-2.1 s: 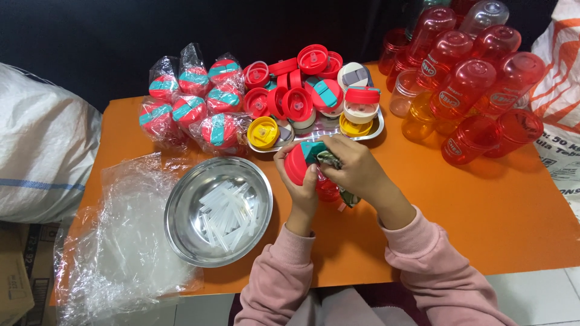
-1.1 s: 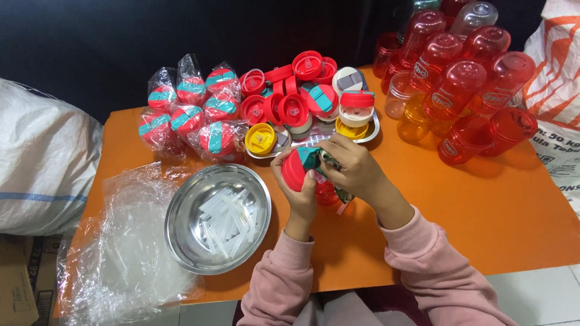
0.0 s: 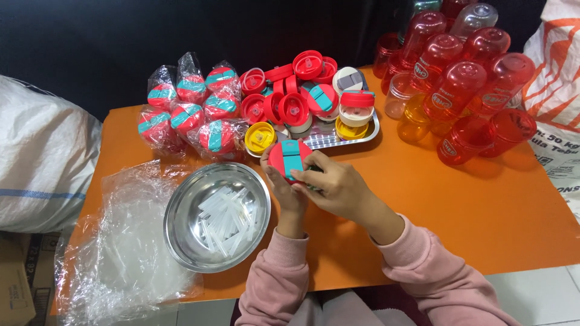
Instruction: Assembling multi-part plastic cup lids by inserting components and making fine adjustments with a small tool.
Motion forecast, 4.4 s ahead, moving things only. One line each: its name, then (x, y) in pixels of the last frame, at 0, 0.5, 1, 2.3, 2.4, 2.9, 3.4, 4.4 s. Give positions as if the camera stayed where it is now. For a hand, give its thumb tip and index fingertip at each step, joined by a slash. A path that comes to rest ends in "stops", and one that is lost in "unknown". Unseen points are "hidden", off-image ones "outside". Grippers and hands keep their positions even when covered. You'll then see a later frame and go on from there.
red cup lid with teal flap: (290, 159) (277, 169) (294, 156) (297, 160) (297, 159) (286, 158) (292, 169) (300, 177)
green camouflage cloth: (317, 179) (331, 206) (315, 199) (312, 201) (312, 202) (315, 197) (328, 190) (326, 189)
left hand: (263, 169)/(274, 148) (265, 177)/(256, 152) (291, 176)/(279, 153) (300, 181)/(285, 157) (301, 180)/(284, 161) (282, 173)/(266, 149) (271, 177)/(266, 157) (277, 180)/(286, 154)
right hand: (298, 183)/(295, 178) (286, 190)/(299, 170) (293, 178)/(313, 144) (308, 179)/(311, 161) (307, 177)/(308, 167) (302, 182)/(317, 153) (333, 178)/(344, 154) (307, 176)/(315, 175)

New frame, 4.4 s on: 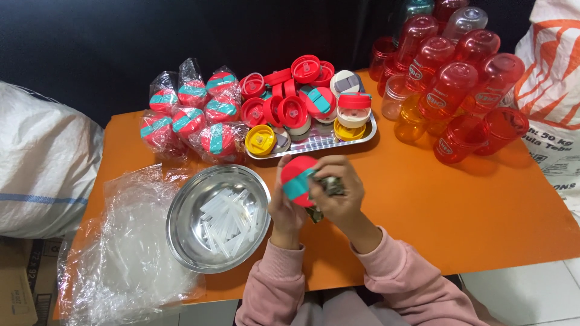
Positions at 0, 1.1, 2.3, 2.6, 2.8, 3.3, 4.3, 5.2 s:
red cup lid with teal flap: (301, 180) (308, 172) (283, 178) (290, 179) (291, 180) (292, 180) (293, 181) (286, 182)
green camouflage cloth: (327, 190) (333, 178) (310, 200) (308, 205) (308, 203) (309, 204) (310, 201) (301, 199)
left hand: (279, 183)/(287, 158) (313, 192)/(286, 161) (286, 188)/(300, 166) (290, 186)/(303, 171) (293, 187)/(302, 173) (294, 187)/(303, 174) (271, 196)/(287, 152) (274, 191)/(286, 164)
right hand: (309, 178)/(316, 177) (329, 167)/(327, 150) (293, 199)/(288, 183) (292, 196)/(290, 185) (294, 194)/(291, 182) (296, 194)/(294, 186) (296, 195)/(297, 196) (305, 189)/(292, 197)

